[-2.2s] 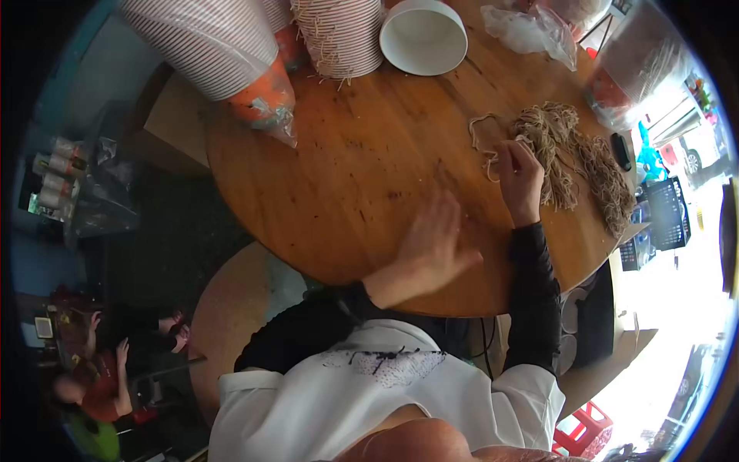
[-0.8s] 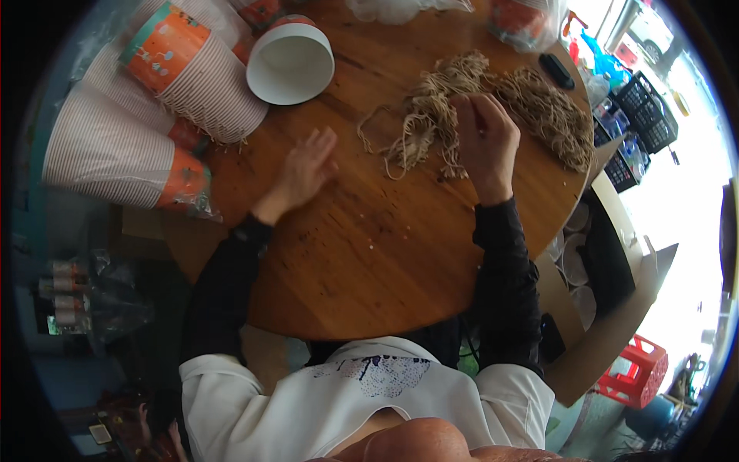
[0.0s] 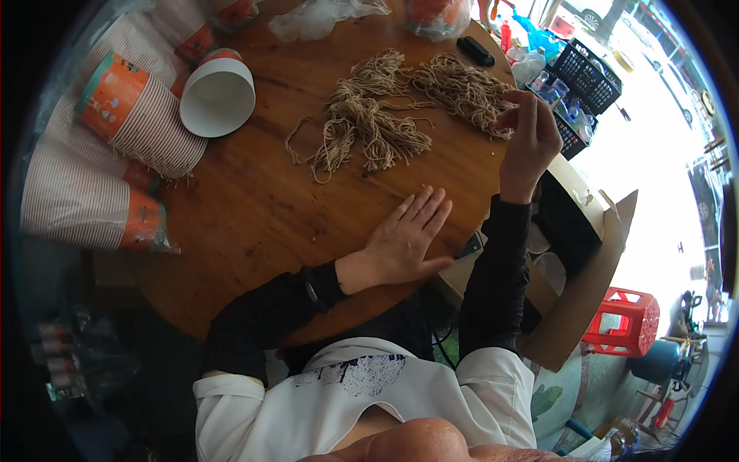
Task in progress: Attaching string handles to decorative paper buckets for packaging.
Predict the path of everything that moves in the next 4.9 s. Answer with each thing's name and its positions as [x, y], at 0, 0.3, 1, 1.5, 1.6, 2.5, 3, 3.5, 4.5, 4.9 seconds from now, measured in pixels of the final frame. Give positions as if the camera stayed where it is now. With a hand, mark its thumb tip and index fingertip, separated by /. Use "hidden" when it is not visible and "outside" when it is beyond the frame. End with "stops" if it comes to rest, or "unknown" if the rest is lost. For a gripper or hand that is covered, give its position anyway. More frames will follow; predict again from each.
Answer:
strand of tan twine: hidden hidden hidden hidden [322, 169] [286, 176] [283, 156] [271, 154] [303, 171] [302, 157]
left hand: [449, 261]/[448, 203] [452, 202]/[450, 156] [476, 214]/[462, 163] [371, 183]/[372, 168] [315, 170]/[319, 163] [232, 181]/[266, 208] [233, 183]/[244, 195] [225, 184]/[235, 185] [276, 204]/[270, 203] [246, 191]/[256, 198]
right hand: [524, 94]/[509, 94] [486, 87]/[471, 89] [457, 107]/[454, 108] [374, 145]/[371, 137] [346, 175]/[340, 166] [278, 193]/[276, 187] [301, 177]/[301, 167] [277, 248]/[263, 239] [276, 199]/[271, 191] [281, 195]/[283, 194]

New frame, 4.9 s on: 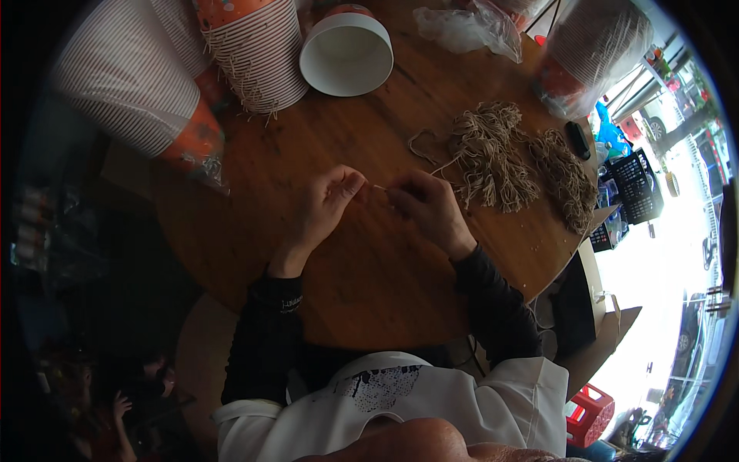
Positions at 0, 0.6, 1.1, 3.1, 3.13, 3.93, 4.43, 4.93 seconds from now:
orange printed paper bucket: [346, 52] [346, 52] [346, 52] [318, 144] [316, 143] [355, 132] stops
strand of tan twine: [434, 172] [430, 176] [449, 124] [430, 157] [430, 157] [436, 160] stops
left hand: [365, 175]/[365, 185] [371, 189]/[367, 197] [304, 84]/[292, 70] [336, 220]/[327, 199] [337, 215]/[329, 196] [364, 195]/[361, 171] [373, 196]/[367, 168] [361, 192]/[364, 189]
right hand: [391, 196]/[391, 194] [388, 200]/[389, 194] [407, 86]/[404, 86] [388, 169]/[385, 167] [386, 171]/[383, 168] [378, 192]/[382, 184] stops

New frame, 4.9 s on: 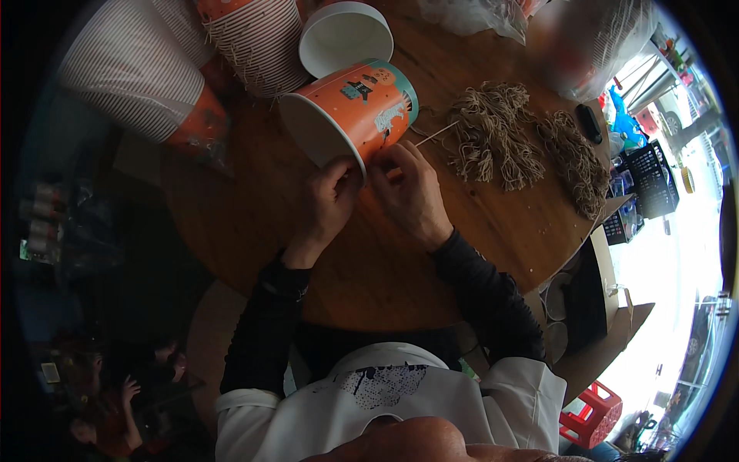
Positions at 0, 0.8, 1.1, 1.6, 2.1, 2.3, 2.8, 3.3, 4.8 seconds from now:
orange printed paper bucket: [350, 115] [346, 130] [356, 132] [356, 118] [365, 123] [365, 123] [361, 128] [378, 128] [378, 128]
strand of tan twine: [432, 136] [404, 152] [396, 157] [452, 155] [444, 150] [451, 156] [386, 158] [388, 164] [382, 161]
left hand: [357, 170]/[360, 166] [313, 164]/[320, 162] [296, 159]/[306, 159] [350, 169]/[345, 130] [365, 171]/[372, 145] [368, 177]/[374, 170] [296, 143]/[305, 132] [372, 168]/[376, 157] [338, 158]/[352, 162]
right hand: [375, 168]/[377, 159] [430, 156]/[434, 138] [421, 157]/[419, 143] [390, 176]/[388, 137] [385, 184]/[375, 170] [387, 176]/[386, 162] [397, 162]/[395, 153] [402, 168]/[399, 158] [399, 165]/[403, 155]

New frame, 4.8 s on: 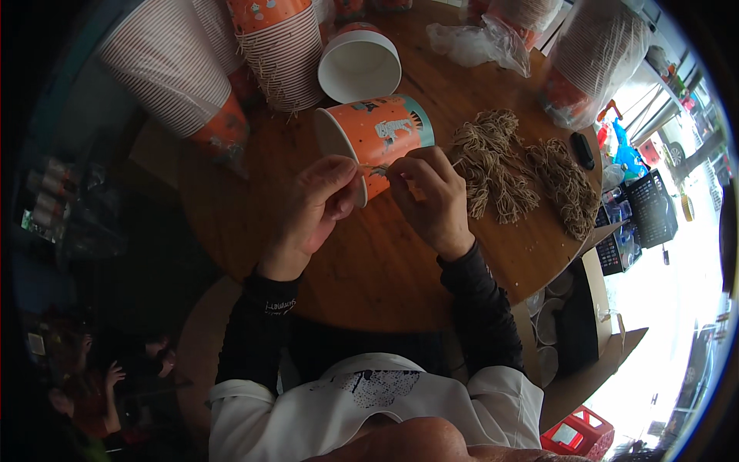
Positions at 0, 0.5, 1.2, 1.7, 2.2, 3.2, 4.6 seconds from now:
orange printed paper bucket: [373, 141] [373, 141] [373, 141] [373, 141] [373, 141] [381, 151] [351, 192]
strand of tan twine: [381, 171] [386, 183] [401, 178] [400, 183] [410, 180] [392, 173] [350, 105]
left hand: [344, 165]/[356, 171] [370, 179]/[376, 181] [367, 178]/[369, 171] [363, 182]/[368, 184] [366, 173]/[372, 181] [369, 190]/[371, 194] [337, 132]/[338, 131]
right hand: [396, 176]/[398, 167] [386, 181]/[387, 168] [383, 186]/[386, 177] [378, 190]/[382, 181] [384, 185]/[383, 173] [408, 162]/[410, 161] [362, 74]/[362, 70]

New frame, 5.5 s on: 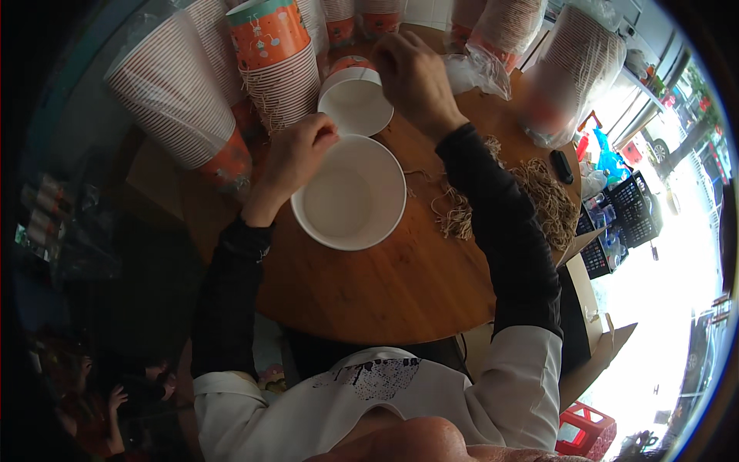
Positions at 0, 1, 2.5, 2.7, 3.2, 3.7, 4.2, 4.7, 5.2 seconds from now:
orange printed paper bucket: [349, 192] [330, 187] [330, 159] [332, 148] [323, 190] [325, 197] [325, 197] [339, 213] [333, 216]
strand of tan twine: [361, 83] [383, 180] [377, 187] [376, 176] [359, 148] [356, 152] [362, 156] [387, 181] [364, 216]
left hand: [340, 135]/[335, 130] [313, 141]/[314, 129] [344, 229]/[347, 197] [334, 192]/[337, 163] [336, 211]/[340, 184] [330, 222]/[339, 189] [347, 231]/[354, 216] [372, 244]/[373, 238] [349, 218]/[352, 221]
right hand: [381, 57]/[383, 54] [448, 189]/[435, 187] [401, 221]/[401, 221] [391, 214]/[393, 213] [367, 209]/[370, 207] [358, 219]/[362, 217] [363, 227]/[370, 220] [395, 252]/[394, 243] [380, 232]/[381, 223]

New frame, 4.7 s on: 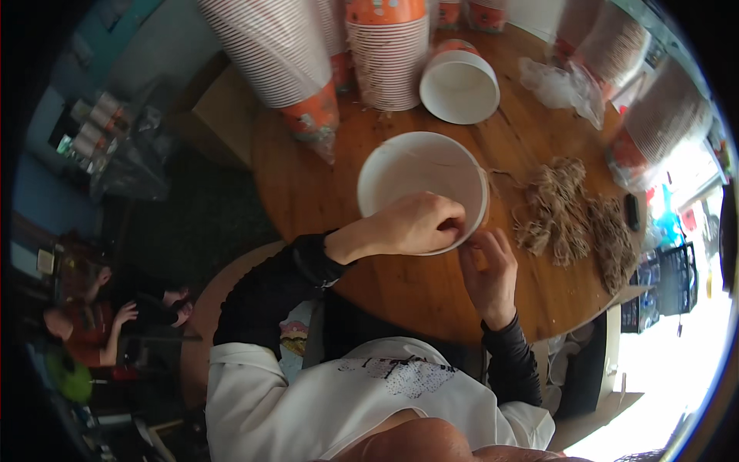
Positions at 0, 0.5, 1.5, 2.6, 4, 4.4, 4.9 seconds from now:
orange printed paper bucket: [421, 191] [416, 192] [416, 192] [416, 192] [415, 211] [403, 204] [440, 188]
strand of tan twine: [480, 171] [454, 200] [461, 196] [465, 200] [433, 223] [406, 203] [430, 204]
left hand: [450, 231]/[452, 225] [439, 198]/[442, 203] [461, 205]/[462, 193] [465, 212]/[465, 188] [425, 218]/[425, 226] [411, 211]/[413, 208] [387, 212]/[388, 207]
right hand: [470, 245]/[472, 236] [464, 221]/[468, 212] [476, 196]/[480, 185] [481, 212]/[476, 213] [448, 226]/[454, 219] [404, 267]/[408, 260] [430, 237]/[429, 230]

